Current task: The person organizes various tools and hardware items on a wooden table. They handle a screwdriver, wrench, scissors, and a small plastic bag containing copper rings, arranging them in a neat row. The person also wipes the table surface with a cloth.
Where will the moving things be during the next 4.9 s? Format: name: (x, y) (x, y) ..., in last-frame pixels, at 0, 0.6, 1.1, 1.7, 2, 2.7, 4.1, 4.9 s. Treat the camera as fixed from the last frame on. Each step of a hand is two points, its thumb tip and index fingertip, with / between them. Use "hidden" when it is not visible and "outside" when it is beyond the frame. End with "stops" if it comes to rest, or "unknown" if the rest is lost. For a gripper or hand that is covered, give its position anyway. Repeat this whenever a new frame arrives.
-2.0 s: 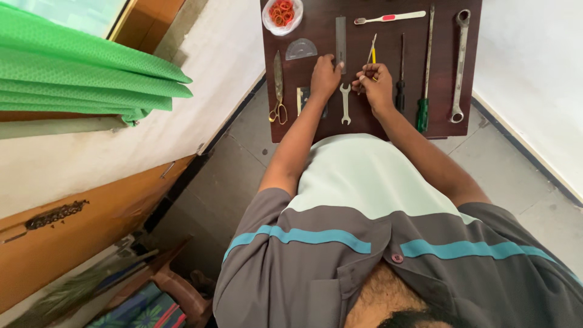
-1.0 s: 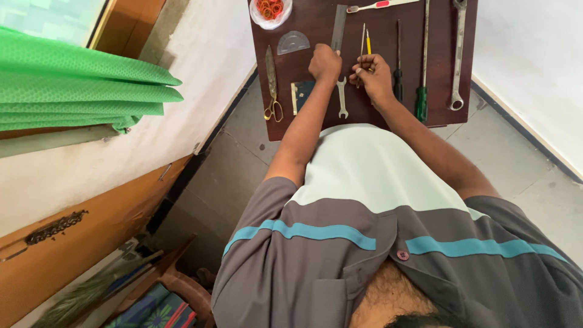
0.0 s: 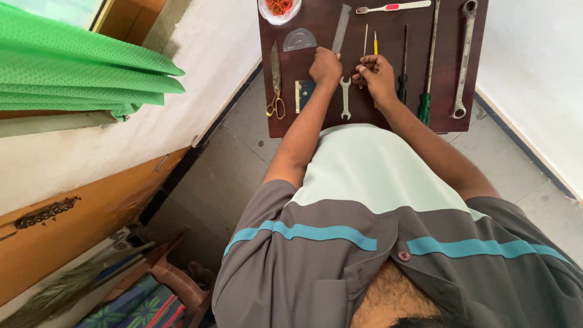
clear plastic ruler: (341, 32) (321, 47) (297, 68) (304, 64) (332, 53) (365, 57) (356, 49) (339, 82)
thin metal rod: (364, 55) (370, 46) (339, 42) (342, 40) (333, 41) stops
clear semicircular protractor: (299, 39) (299, 39) (299, 39) (299, 39) (299, 39) (299, 39) (327, 48) (339, 59)
left hand: (338, 54)/(323, 55) (313, 69)/(313, 65) (306, 89)/(301, 84) (312, 84)/(307, 77) (331, 79)/(330, 70) (320, 64)/(317, 58) (326, 52)/(326, 50) (337, 63)/(338, 63)
right hand: (361, 67)/(362, 61) (367, 53)/(367, 52) (341, 46)/(345, 47) (342, 44)/(348, 48) (343, 57)/(343, 62) (364, 62)/(364, 62) (360, 57)/(364, 39) (343, 63)/(341, 67)

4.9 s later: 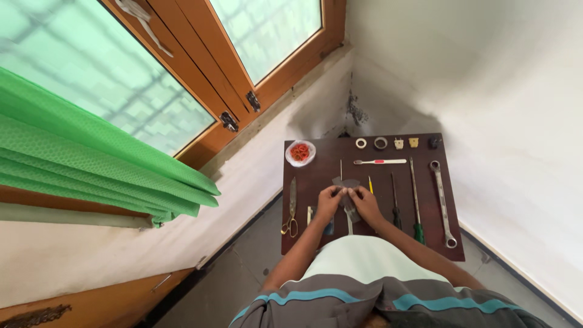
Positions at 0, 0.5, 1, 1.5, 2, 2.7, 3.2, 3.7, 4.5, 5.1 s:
clear plastic ruler: (348, 204) (342, 198) (344, 198) (351, 188) (350, 189) (345, 171) (341, 155) (317, 149) (320, 153) (320, 176)
clear semicircular protractor: (347, 185) (357, 189) (346, 193) (341, 192) (344, 194) (345, 159) (348, 144) (343, 146) (338, 147) (341, 153)
left hand: (345, 190)/(346, 190) (340, 197)/(327, 175) (343, 197)/(337, 192) (338, 194)/(334, 188) (341, 197)/(340, 192) (338, 168)/(335, 162) (329, 154)/(328, 151) (321, 154)/(320, 152) (323, 159)/(323, 153) (321, 181)/(324, 178)
right hand: (351, 190)/(349, 193) (360, 189)/(357, 186) (346, 198)/(345, 188) (351, 195)/(349, 188) (357, 192)/(349, 194) (348, 168)/(346, 168) (349, 149)/(348, 149) (345, 147)/(341, 147) (346, 152)/(343, 146) (342, 171)/(343, 160)

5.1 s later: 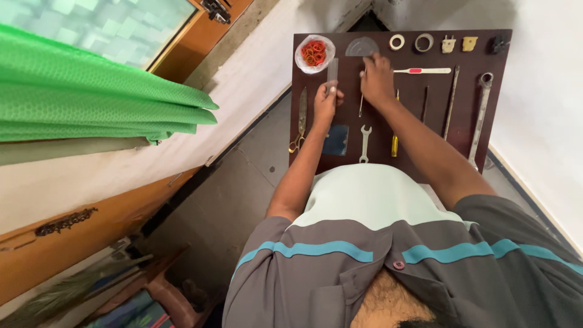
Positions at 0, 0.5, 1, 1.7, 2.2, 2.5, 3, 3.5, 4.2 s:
clear plastic ruler: (332, 80) (342, 108) (347, 120) (341, 107) (343, 90) (340, 96) (332, 102) (334, 113) (334, 113)
left hand: (334, 87)/(337, 83) (342, 109)/(338, 94) (341, 112)/(337, 98) (333, 102)/(338, 93) (331, 101)/(337, 90) (333, 117)/(337, 95) (330, 121)/(332, 107) (336, 148)/(336, 132) (338, 152)/(336, 136)
right hand: (361, 75)/(364, 60) (352, 117)/(352, 105) (350, 119)/(350, 107) (347, 111)/(343, 101) (347, 113)/(341, 99) (347, 115)/(341, 99) (346, 122)/(341, 107) (344, 150)/(341, 135) (346, 151)/(343, 133)

